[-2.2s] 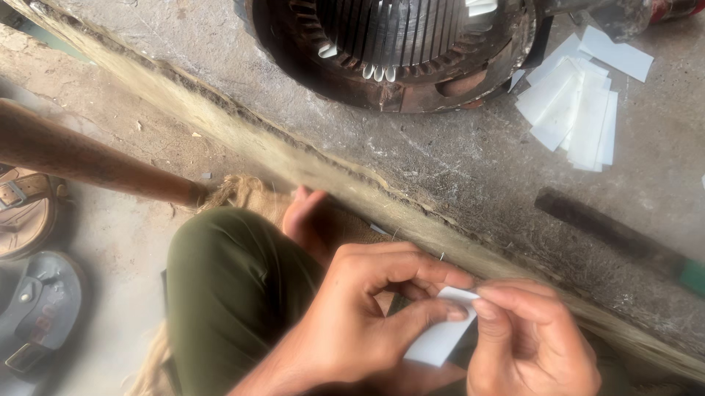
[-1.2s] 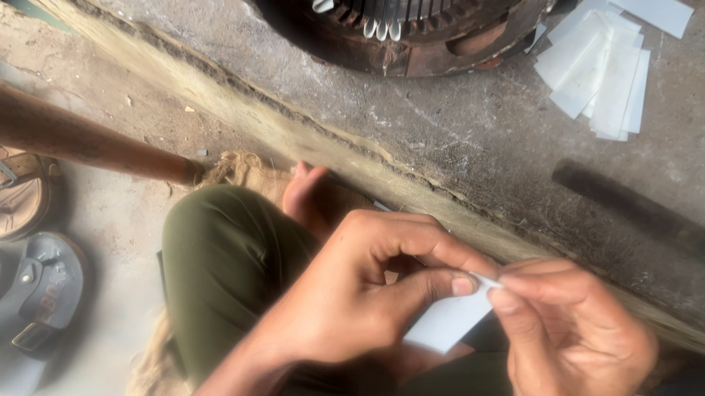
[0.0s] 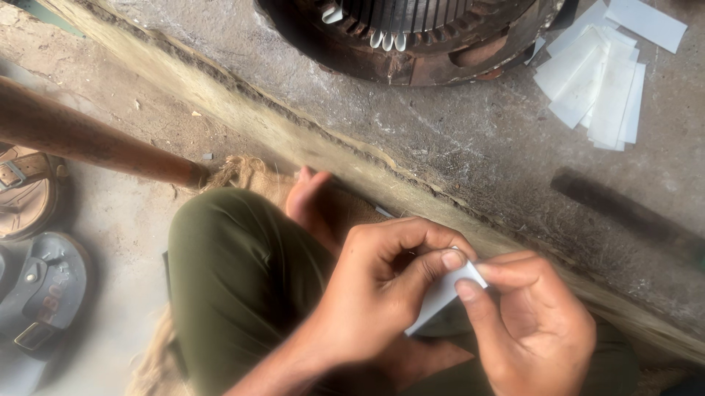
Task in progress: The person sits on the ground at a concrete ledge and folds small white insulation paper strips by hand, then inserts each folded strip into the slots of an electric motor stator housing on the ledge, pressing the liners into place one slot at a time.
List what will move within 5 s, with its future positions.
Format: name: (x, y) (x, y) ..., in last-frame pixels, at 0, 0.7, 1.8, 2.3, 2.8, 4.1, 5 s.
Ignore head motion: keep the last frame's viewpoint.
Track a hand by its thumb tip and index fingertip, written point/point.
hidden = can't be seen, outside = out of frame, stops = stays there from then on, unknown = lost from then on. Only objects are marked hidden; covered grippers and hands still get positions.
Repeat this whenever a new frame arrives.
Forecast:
white insulation paper strip: (443, 297) (444, 260) hidden hidden (409, 254) (458, 326) (461, 338)
left hand: (453, 257)/(465, 259) (437, 259)/(438, 250) (326, 169)/(324, 165) (321, 167)/(318, 161) (361, 194)/(361, 182) (475, 314)/(484, 287) (482, 320)/(495, 294)
right hand: (465, 283)/(477, 276) (459, 268)/(461, 261) unknown

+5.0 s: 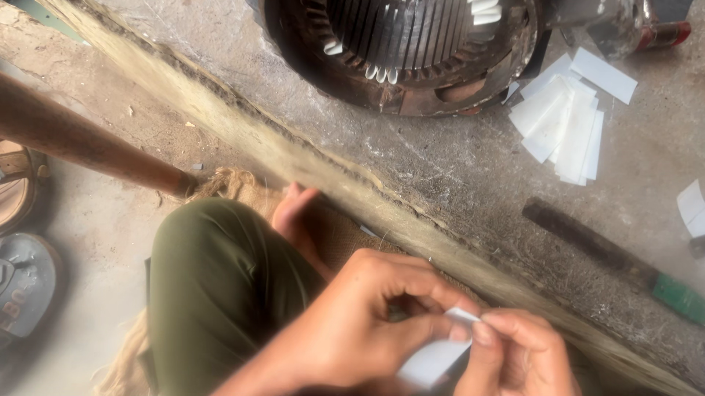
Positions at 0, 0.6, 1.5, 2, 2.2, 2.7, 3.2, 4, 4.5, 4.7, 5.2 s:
white insulation paper strip: (437, 354) (437, 344) (439, 324) (446, 318) (441, 329) (436, 317) (453, 298) (478, 270) (509, 194) (462, 179) (464, 178)
flat metal file with green handle: (619, 262) (619, 262) (619, 262) (619, 262) (619, 262) (619, 262) (619, 262) (619, 262) (641, 276) (647, 286) (643, 282)
left hand: (457, 334)/(469, 310) (454, 321)/(466, 303) (443, 307)/(452, 297) (443, 300)/(454, 292) (444, 305)/(459, 292) (440, 304)/(456, 290) (452, 298)/(463, 287) (483, 259)/(499, 255) (477, 222)/(502, 205) (460, 233)/(480, 220) (459, 234)/(483, 220)
right hand: (489, 318)/(496, 316) (479, 320)/(489, 313) (465, 321)/(469, 311) (473, 328)/(473, 310) (473, 314)/(476, 307) (461, 316)/(467, 307) (459, 297)/(463, 296) (493, 270)/(497, 267) (531, 230)/(549, 205) (536, 225)/(550, 210) (527, 252)/(535, 226)

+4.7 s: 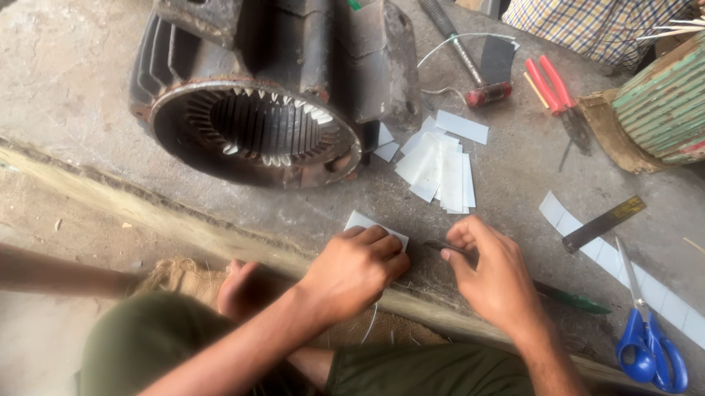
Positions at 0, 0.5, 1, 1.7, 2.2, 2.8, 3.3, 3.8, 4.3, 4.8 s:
flat metal file with green handle: (535, 286) (529, 283) (502, 264) (501, 251) (502, 259) (531, 275) (532, 273) (534, 275) (513, 256) (498, 246)
left hand: (383, 275)/(398, 260) (383, 276)/(401, 259) (381, 309)/(410, 248) (382, 299)/(410, 248) (374, 301)/(399, 256) (382, 294)/(402, 269) (358, 278)/(384, 261) (358, 270)/(402, 226) (377, 285)/(405, 235) (380, 279)/(413, 239)
right hand: (446, 253)/(453, 238) (443, 279)/(443, 254) (422, 248)/(420, 237) (425, 221)/(424, 212) (439, 249)/(424, 240) (450, 252)/(453, 244) (449, 251)/(452, 241) (454, 252)/(455, 243) (434, 229)/(433, 220) (423, 220)/(421, 211)

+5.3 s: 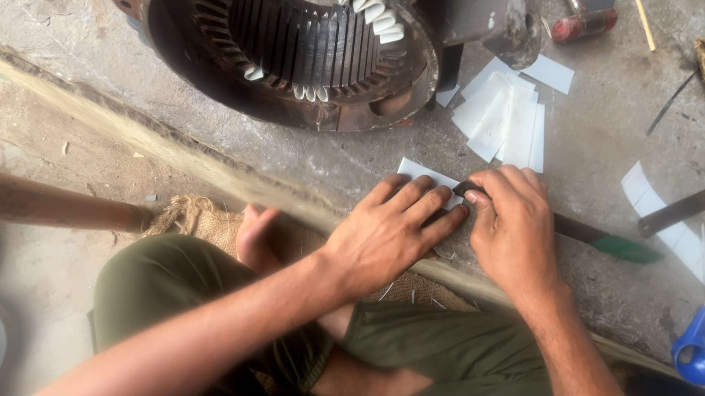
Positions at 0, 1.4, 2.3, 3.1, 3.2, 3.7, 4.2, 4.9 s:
white insulation paper strip: (430, 179) (435, 181) (356, 266) (325, 257) (334, 261) (322, 241) (320, 173) hidden
flat metal file with green handle: (561, 224) (567, 216) (555, 207) stops
left hand: (424, 237)/(459, 204) (428, 240)/(457, 213) (348, 238)/(354, 229) (289, 222)/(303, 206) (294, 225)/(308, 214) (290, 202)/(300, 202) (269, 168)/(283, 140) (251, 169)/(257, 141)
right hand: (480, 197)/(474, 186) (482, 177)/(481, 166) (393, 235)/(394, 229) (318, 219)/(309, 212) (320, 218)/(314, 211) (318, 210)/(314, 207) (318, 141)/(327, 139) (315, 94)/(313, 104)

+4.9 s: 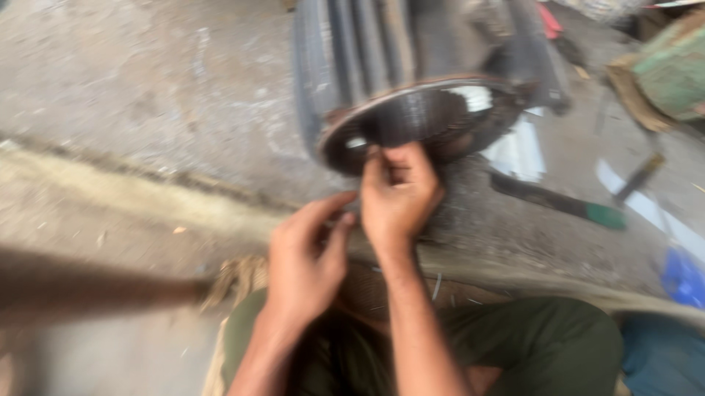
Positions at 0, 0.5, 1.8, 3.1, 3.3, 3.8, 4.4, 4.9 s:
white insulation paper strip: hidden hidden (386, 177) (379, 150) (378, 150) (374, 149) stops
left hand: (348, 217)/(350, 194) (342, 218)/(346, 193) (359, 217)/(365, 151) (348, 210)/(345, 184) (349, 212)/(339, 175) (347, 215)/(342, 180) (344, 215)/(342, 183) (349, 196)/(347, 176)
right hand: (377, 148)/(379, 156) (371, 146)/(375, 159) (365, 182)/(382, 184) (376, 153)/(378, 168) (374, 157)/(381, 167) (374, 153)/(376, 162) (361, 195)/(370, 159) (360, 203)/(369, 161)

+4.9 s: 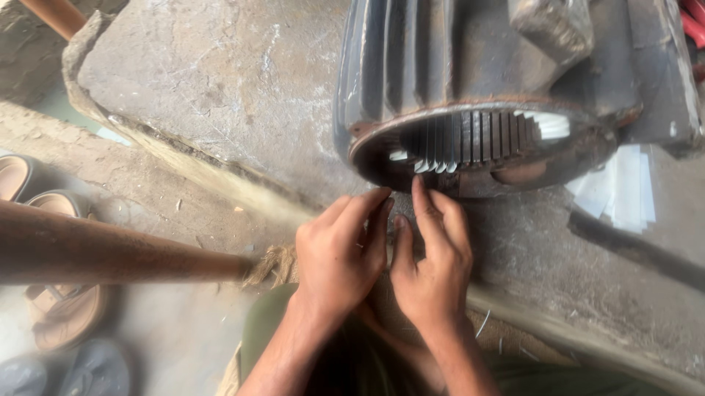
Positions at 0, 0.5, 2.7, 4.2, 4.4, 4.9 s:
white insulation paper strip: hidden hidden hidden (641, 168) (600, 252) (462, 348)
left hand: (385, 211)/(385, 190) (418, 188)/(408, 173) (366, 182)/(363, 167) (415, 355)/(412, 332) (425, 347)/(422, 325) (459, 330)/(459, 326)
right hand: (400, 219)/(416, 175) (387, 233)/(409, 191) outside (646, 175)/(647, 157) (622, 253)/(632, 220) (472, 319)/(474, 296)

